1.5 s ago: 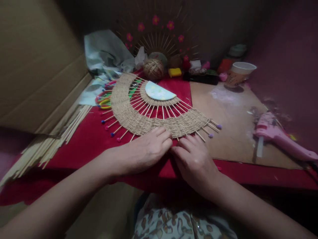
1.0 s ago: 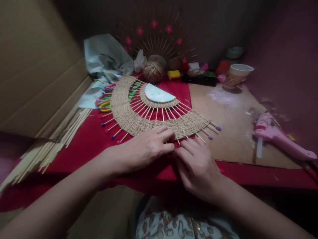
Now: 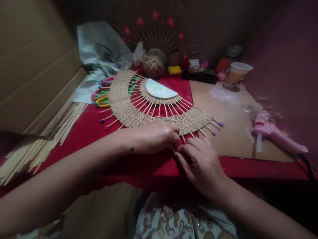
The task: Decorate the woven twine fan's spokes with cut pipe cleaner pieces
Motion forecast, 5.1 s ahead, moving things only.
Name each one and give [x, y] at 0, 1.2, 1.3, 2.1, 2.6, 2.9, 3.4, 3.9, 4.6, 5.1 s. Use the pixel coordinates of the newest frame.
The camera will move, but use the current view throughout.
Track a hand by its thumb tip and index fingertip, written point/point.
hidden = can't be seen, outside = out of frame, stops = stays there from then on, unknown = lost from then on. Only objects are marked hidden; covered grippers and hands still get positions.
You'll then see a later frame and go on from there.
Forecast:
pink pipe cleaner: hidden hidden hidden hidden hidden hidden hidden hidden [184, 146] [179, 150]
left hand: [176, 148]/[174, 153] [177, 145]/[170, 148] [178, 145]/[170, 148] [175, 145]/[174, 146] [177, 143]/[176, 147] [178, 143]/[176, 149] [179, 141]/[176, 148] [180, 142]/[175, 149] [178, 144]/[175, 152] [179, 142]/[175, 148]
right hand: [179, 150]/[179, 155] [181, 149]/[180, 154] [181, 149]/[180, 154] [180, 146]/[177, 151] [181, 148]/[179, 152] [184, 149]/[183, 152] [183, 150]/[180, 153] [181, 159]/[177, 156] [185, 149]/[184, 154] [182, 153]/[178, 157]

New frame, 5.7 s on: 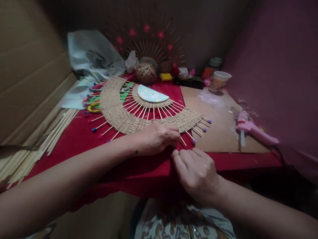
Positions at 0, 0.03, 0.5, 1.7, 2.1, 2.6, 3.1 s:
pink pipe cleaner: [175, 150] [176, 149] [180, 140] [179, 137] [180, 140] [179, 137] [175, 143]
left hand: [178, 142]/[173, 149] [178, 141]/[174, 148] [180, 134]/[176, 140] [181, 132]/[178, 138] [180, 133]/[177, 138] [178, 135]/[176, 141] [176, 142]/[174, 148]
right hand: [177, 159]/[175, 163] [178, 159]/[175, 159] [186, 145]/[181, 147] [180, 144]/[175, 145] [183, 149]/[178, 146] [185, 146]/[178, 143] [182, 143]/[179, 149]

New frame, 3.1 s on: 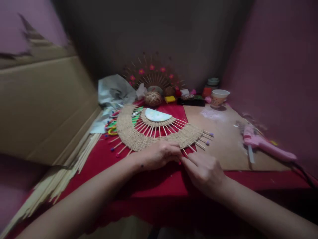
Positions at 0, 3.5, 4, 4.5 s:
scissors with red and yellow handles: [115, 128] hidden [161, 204] [172, 210]
right hand: [186, 161]/[185, 166] [171, 129]/[173, 132] [185, 156]/[185, 161] [187, 155]/[185, 158]

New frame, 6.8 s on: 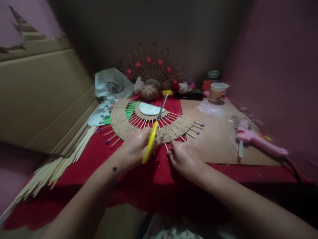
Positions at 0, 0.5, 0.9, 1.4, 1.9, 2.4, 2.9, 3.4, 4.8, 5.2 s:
scissors with red and yellow handles: [156, 127] [143, 115] [120, 117] [83, 150] stops
pink pipe cleaner: [174, 148] [173, 150] [177, 148] [182, 145] [183, 141] [186, 125] [195, 116] [197, 118] [196, 136] [194, 138]
left hand: [161, 141]/[155, 143] [142, 126]/[136, 126] [124, 125]/[114, 127] [91, 153]/[79, 164] unknown
right hand: [170, 150]/[173, 152] [170, 151]/[172, 152] [191, 135]/[192, 144] [188, 143]/[182, 147] [190, 136]/[183, 138] [192, 127]/[188, 127] [202, 117]/[197, 118] [204, 119]/[201, 121] [202, 135]/[197, 139] [199, 136]/[195, 140]

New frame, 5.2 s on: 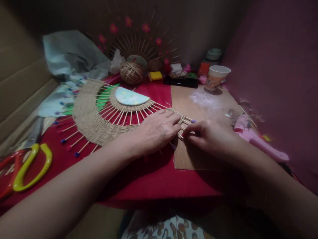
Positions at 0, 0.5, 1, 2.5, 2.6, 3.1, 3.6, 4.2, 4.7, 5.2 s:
left hand: [177, 131]/[174, 131] [178, 131]/[175, 132] [182, 134]/[179, 135] [182, 136]/[180, 133] [183, 136]/[181, 133] [184, 133]/[181, 138] [182, 134]/[180, 139] [184, 132]/[181, 137] [184, 133]/[181, 135] [184, 132]/[182, 134]
right hand: [189, 136]/[183, 139] [182, 135]/[183, 141] [183, 135]/[187, 142] [187, 136]/[189, 141] [187, 136]/[189, 140] [185, 137]/[189, 142] [186, 137]/[187, 143] [187, 134]/[190, 139] [191, 138]/[191, 143] [188, 140]/[185, 140]

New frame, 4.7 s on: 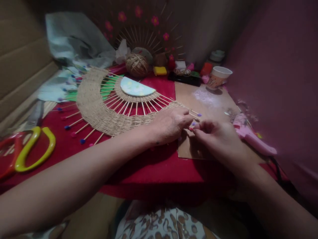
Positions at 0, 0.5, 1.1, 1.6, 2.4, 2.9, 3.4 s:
pink pipe cleaner: [192, 129] [189, 129] [191, 130] hidden hidden [188, 134] [187, 136]
right hand: [194, 130]/[194, 135] [192, 132]/[189, 132] [191, 130]/[190, 136] [191, 131]/[188, 134] [192, 137]/[189, 140] [193, 139]/[187, 137] [189, 140]/[187, 139]

